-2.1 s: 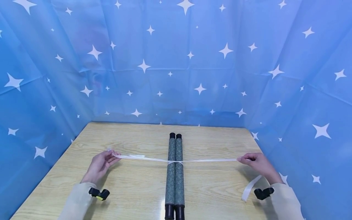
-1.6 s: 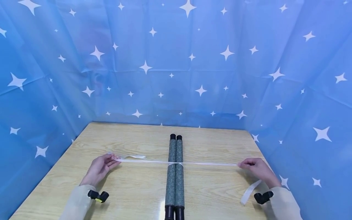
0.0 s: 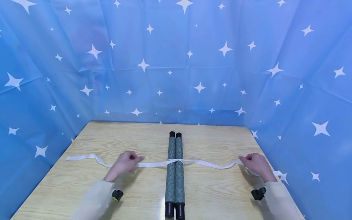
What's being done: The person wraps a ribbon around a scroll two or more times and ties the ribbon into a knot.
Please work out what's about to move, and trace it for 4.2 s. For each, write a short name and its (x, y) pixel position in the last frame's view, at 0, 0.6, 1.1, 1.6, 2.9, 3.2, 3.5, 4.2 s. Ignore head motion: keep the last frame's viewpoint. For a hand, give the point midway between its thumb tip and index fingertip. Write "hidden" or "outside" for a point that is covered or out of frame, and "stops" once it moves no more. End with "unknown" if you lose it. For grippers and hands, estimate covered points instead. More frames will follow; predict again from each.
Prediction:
left hand: (144, 160) (165, 166) (165, 164) (167, 160) (177, 154) (178, 155) stops
right hand: (247, 162) (251, 168) (248, 167) (242, 149) (208, 133) (196, 130) (186, 129) (183, 142)

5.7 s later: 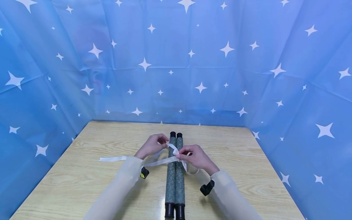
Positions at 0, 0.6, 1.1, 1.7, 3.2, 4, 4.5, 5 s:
left hand: (172, 143) (173, 146) (170, 145) (163, 149) (178, 161) (182, 151) stops
right hand: (181, 156) (181, 157) (182, 156) (182, 156) (182, 155) (181, 154) (183, 162) (183, 183)

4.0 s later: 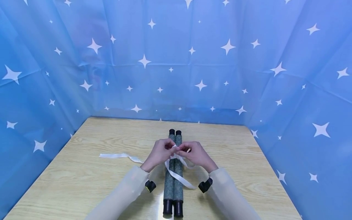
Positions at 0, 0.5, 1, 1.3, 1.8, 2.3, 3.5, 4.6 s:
white ribbon: (175, 156) (175, 156) (175, 156) (174, 156) (176, 156) (176, 156) (176, 157) (182, 163)
left hand: (181, 149) (180, 147) (179, 147) (179, 147) (177, 146) (175, 145) (168, 148) (186, 162)
right hand: (180, 152) (182, 159) (182, 180) (184, 179) (203, 180) (219, 191) (237, 196) (193, 150)

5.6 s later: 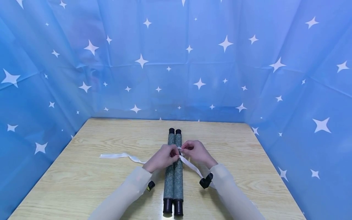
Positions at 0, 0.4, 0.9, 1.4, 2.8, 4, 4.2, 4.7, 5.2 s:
left hand: (183, 156) (182, 153) (179, 152) (179, 150) (170, 145) (160, 143) (158, 144) (156, 147) (155, 150)
right hand: (185, 150) (184, 151) (182, 152) (185, 152) (190, 149) (210, 149) (213, 150) (217, 155) (220, 158)

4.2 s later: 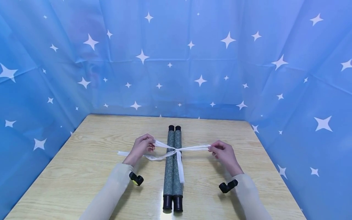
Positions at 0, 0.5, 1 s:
left hand: (159, 141) (157, 145) (156, 148)
right hand: (214, 148) (218, 152) (220, 156)

